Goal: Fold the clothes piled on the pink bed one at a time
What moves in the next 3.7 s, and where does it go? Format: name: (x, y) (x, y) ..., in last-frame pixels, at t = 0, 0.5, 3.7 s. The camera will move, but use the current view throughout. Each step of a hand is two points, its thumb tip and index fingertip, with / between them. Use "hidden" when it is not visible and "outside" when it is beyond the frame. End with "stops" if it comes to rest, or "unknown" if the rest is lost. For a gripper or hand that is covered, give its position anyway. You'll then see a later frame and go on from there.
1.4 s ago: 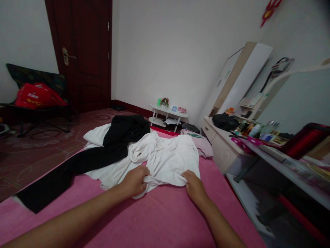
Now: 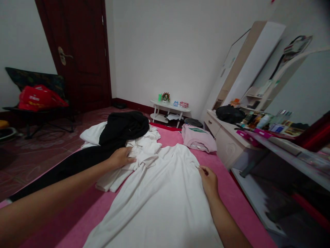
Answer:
white shirt: (160, 200) (157, 198) (175, 182)
left hand: (136, 159)/(134, 153) (107, 127)/(109, 121) (117, 113)/(110, 105)
right hand: (200, 168)/(198, 167) (201, 169)/(200, 167) (221, 146)/(222, 141)

